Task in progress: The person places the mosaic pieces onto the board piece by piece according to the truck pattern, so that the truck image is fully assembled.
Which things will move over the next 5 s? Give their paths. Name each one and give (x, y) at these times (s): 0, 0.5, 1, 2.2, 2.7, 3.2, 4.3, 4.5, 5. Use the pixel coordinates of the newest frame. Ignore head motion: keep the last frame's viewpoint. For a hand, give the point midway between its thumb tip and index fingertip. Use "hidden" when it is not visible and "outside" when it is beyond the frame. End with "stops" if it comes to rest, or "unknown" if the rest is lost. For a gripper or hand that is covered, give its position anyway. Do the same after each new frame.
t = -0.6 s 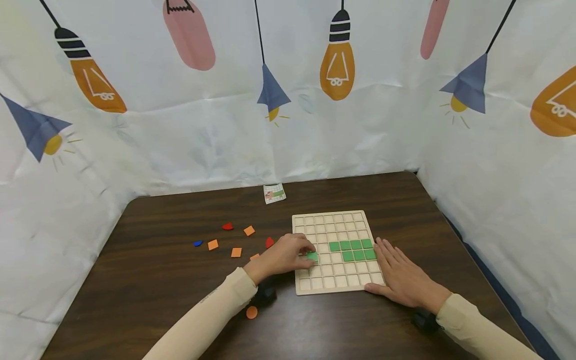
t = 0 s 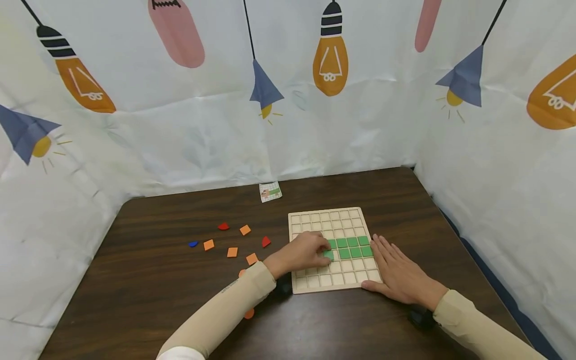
left hand: (322, 260) (328, 259) (327, 259) (298, 254) (282, 252) (261, 254) (242, 262) (242, 262) (249, 258)

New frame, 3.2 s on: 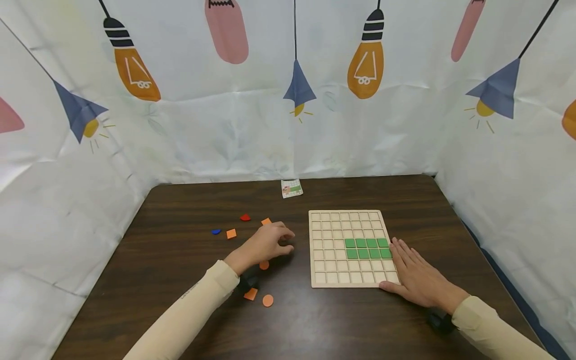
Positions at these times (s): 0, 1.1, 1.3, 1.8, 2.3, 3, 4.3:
orange square tile: hidden (274, 250) (275, 249) (281, 245) (293, 244) (317, 244) (342, 253)
left hand: (285, 245) (266, 252) (266, 252) (273, 249) (286, 247) (311, 247) (335, 255)

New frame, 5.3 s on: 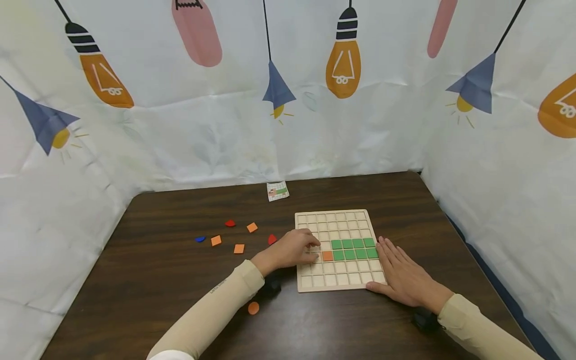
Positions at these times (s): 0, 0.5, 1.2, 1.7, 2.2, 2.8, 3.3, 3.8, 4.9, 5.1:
orange square tile: (239, 248) (239, 248) (239, 248) (239, 248) (237, 249) (242, 245) (253, 243) (274, 241) (308, 241) (314, 242)
left hand: (311, 253) (284, 246) (251, 243) (236, 246) (230, 251) (234, 249) (245, 247) (266, 244) (303, 244) (309, 244)

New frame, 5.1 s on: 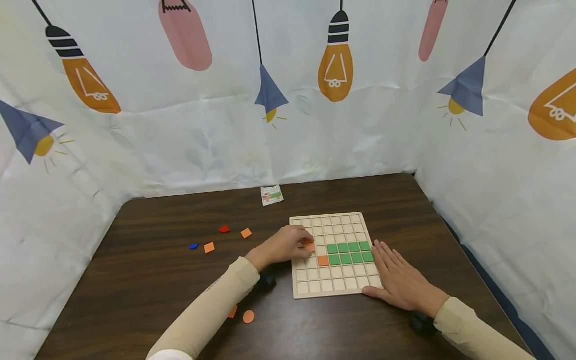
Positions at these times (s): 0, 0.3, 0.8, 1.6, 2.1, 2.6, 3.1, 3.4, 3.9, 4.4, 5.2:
orange square tile: (310, 247) (316, 247) (322, 249) stops
orange square tile: (246, 233) (246, 233) (246, 233) (246, 233) (246, 233) (245, 233) (245, 233) (246, 233) (246, 232) (247, 232) (264, 228)
left hand: (304, 249) (311, 249) (318, 251) (314, 250) (287, 239) (259, 235) (242, 234) (238, 236) (236, 235) (238, 234) (256, 229)

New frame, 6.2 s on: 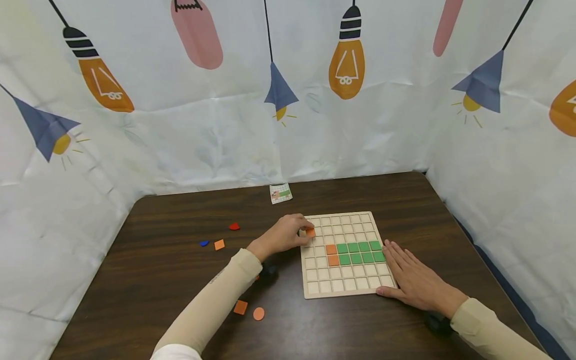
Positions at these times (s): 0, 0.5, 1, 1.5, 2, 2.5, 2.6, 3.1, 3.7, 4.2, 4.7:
orange square tile: (311, 232) (327, 236) stops
left hand: (304, 235) (320, 238) (324, 239) (324, 240) (324, 240) (309, 238) (305, 237) (284, 237) (270, 243) stops

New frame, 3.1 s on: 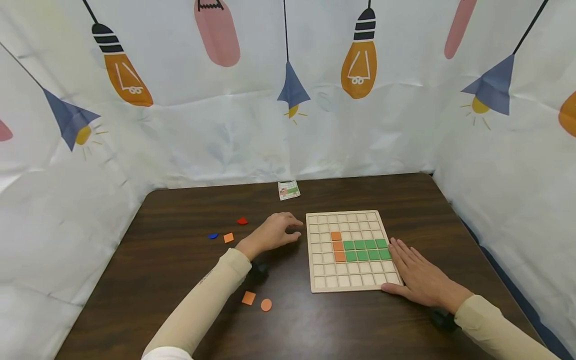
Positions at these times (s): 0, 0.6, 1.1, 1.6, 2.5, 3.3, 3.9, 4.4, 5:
red quarter-circle tile: (284, 238) (284, 238) (284, 236) (285, 234) (310, 229) (327, 234) stops
left hand: (293, 232) (279, 237) (278, 239) (280, 237) (307, 232) (325, 238) (326, 239) (322, 237) (283, 222)

